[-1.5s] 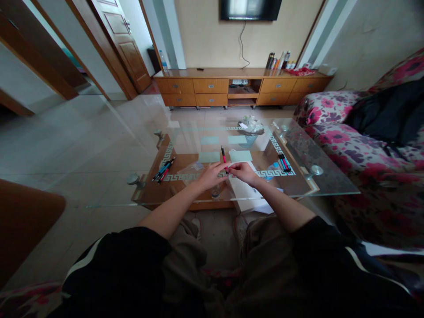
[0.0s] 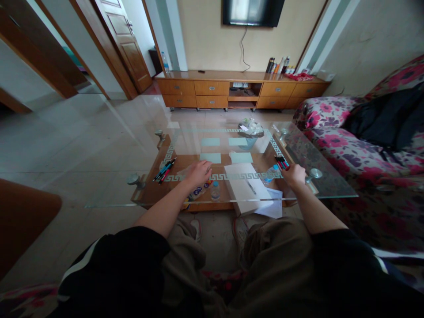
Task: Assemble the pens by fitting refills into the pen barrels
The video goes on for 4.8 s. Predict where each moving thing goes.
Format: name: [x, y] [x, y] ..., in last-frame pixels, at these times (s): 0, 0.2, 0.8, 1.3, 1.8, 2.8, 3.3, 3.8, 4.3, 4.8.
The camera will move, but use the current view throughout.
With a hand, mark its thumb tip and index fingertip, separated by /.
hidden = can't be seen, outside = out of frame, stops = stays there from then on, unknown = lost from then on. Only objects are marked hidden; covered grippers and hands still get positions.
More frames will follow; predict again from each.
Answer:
blue pen barrel: hidden hidden [166, 165] [173, 158] [227, 173] [224, 174] [224, 175] [223, 173] [223, 172] hidden
black pen cap: hidden hidden hidden [180, 155] [236, 174] [236, 175] [235, 174] [235, 174] [237, 170] [240, 166]
left hand: [210, 170]/[212, 165] [187, 163]/[186, 158] [170, 168]/[167, 162] [180, 160]/[180, 155] [226, 176]/[227, 174] [226, 177]/[225, 174] [226, 177]/[225, 175] [225, 177]/[224, 174] [224, 176]/[225, 172] [224, 173]/[225, 172]
right hand: [283, 170]/[287, 171] [280, 168]/[282, 169] [258, 168]/[258, 170] [254, 168]/[254, 170] [236, 167]/[234, 175] [234, 170]/[233, 180] [233, 171]/[234, 181] [233, 171]/[235, 179] [234, 173]/[235, 170] [238, 165]/[239, 166]

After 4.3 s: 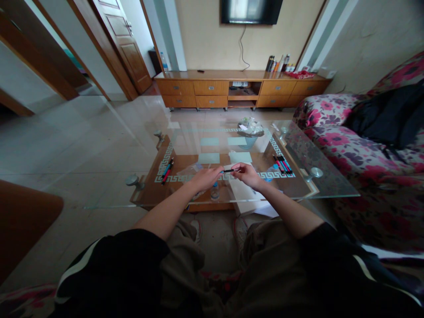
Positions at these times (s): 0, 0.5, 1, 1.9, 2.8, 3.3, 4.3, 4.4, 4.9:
black pen grip section: [228, 170] [231, 166] [237, 163] [242, 166] hidden hidden hidden hidden hidden
left hand: [221, 176]/[223, 172] [221, 173]/[222, 172] [221, 173]/[221, 172] [221, 172]/[223, 172] [225, 170]/[225, 174] [225, 167]/[225, 172] [222, 170]/[220, 170] [223, 171]/[222, 174] [227, 171]/[226, 172]
right hand: [231, 173]/[232, 170] [235, 164]/[237, 166] [241, 161]/[241, 162] [239, 168]/[241, 164] [231, 168]/[230, 167] [232, 166]/[232, 164] [241, 171]/[244, 172] [240, 171]/[243, 172] [238, 172]/[238, 170]

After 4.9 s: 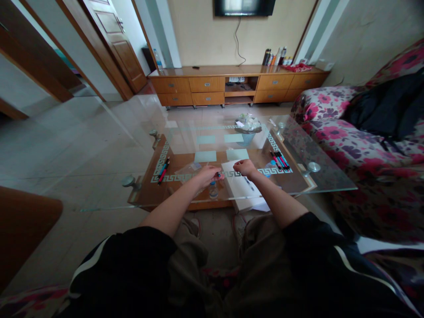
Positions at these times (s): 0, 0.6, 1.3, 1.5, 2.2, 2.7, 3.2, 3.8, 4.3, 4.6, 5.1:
black pen grip section: hidden hidden hidden [228, 166] [224, 164] [224, 163] [222, 164] [223, 166] [221, 164] stops
left hand: [223, 169]/[222, 170] [215, 164]/[213, 165] [214, 168]/[210, 167] [214, 164]/[213, 164] [222, 167]/[223, 167] [223, 164]/[223, 171] [220, 159]/[219, 171] [222, 167]/[221, 172] [218, 162]/[220, 170] [217, 162]/[218, 164] [220, 164]/[217, 163]
right hand: [234, 169]/[234, 167] [237, 169]/[238, 167] [237, 160]/[233, 162] [232, 160]/[230, 161] [226, 159]/[229, 170] [227, 157]/[232, 169] [225, 162]/[226, 169] [227, 160]/[228, 170] [227, 163]/[228, 162] [233, 167]/[228, 165] [231, 160]/[228, 159]

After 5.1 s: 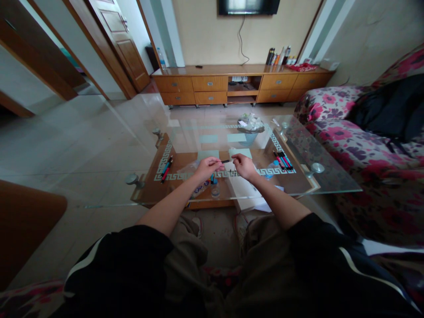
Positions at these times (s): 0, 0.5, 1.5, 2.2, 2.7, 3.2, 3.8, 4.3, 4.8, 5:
blue pen barrel: [213, 178] [213, 178] [213, 178] [213, 178] [213, 178] [213, 178] [213, 178] [211, 176] [206, 156] [204, 155]
black pen grip section: [225, 162] [224, 165] [222, 163] [220, 161] [220, 163] [225, 171] stops
left hand: [223, 163]/[220, 163] [224, 167]/[224, 169] [224, 161]/[222, 168] [218, 162]/[215, 167] [219, 166]/[219, 167] [223, 172]/[220, 173] [208, 167]/[210, 168] [212, 187]/[213, 170] [208, 156]/[203, 147] [208, 157]/[205, 148]
right hand: [235, 159]/[231, 158] [226, 162]/[228, 168] [224, 162]/[226, 162] [246, 164]/[242, 161] [243, 168]/[242, 158] [244, 165]/[244, 158] [251, 157]/[249, 159] stops

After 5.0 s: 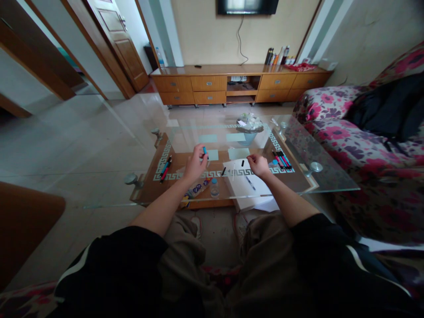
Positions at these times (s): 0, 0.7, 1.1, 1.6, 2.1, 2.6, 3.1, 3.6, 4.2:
blue pen barrel: [204, 154] [214, 159] [212, 162] [210, 163] [219, 165] [223, 167] [222, 166] [217, 163] [218, 164]
left hand: [207, 157]/[204, 148] [216, 161]/[214, 152] [214, 164]/[213, 154] [213, 164]/[212, 155] [221, 170]/[222, 163] [224, 172]/[225, 166] [224, 171]/[225, 165] [221, 166]/[218, 156] [220, 166]/[220, 157]
right hand: [249, 158]/[247, 159] [231, 167]/[229, 165] [220, 173]/[217, 173] [219, 175]/[217, 176] [230, 158]/[231, 157] [228, 160]/[226, 159] [227, 161]/[225, 161] [233, 159]/[230, 158] [235, 169]/[236, 170]

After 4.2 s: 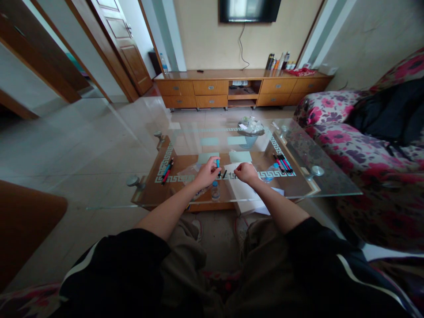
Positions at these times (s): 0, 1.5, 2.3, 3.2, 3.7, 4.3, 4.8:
white pen refill: [235, 173] [235, 158] [234, 159] [232, 160] [229, 159] [226, 161] [219, 157]
left hand: [221, 169]/[221, 160] [223, 174]/[224, 163] [224, 172]/[224, 177] [226, 173]/[226, 177] [229, 174]/[227, 173] [227, 176]/[227, 163] [223, 170]/[221, 160]
right hand: [236, 172]/[237, 173] [233, 165]/[235, 162] [231, 157]/[230, 163] [229, 160]/[231, 166] [227, 162]/[228, 167] [223, 167]/[224, 171] [238, 173]/[237, 171]

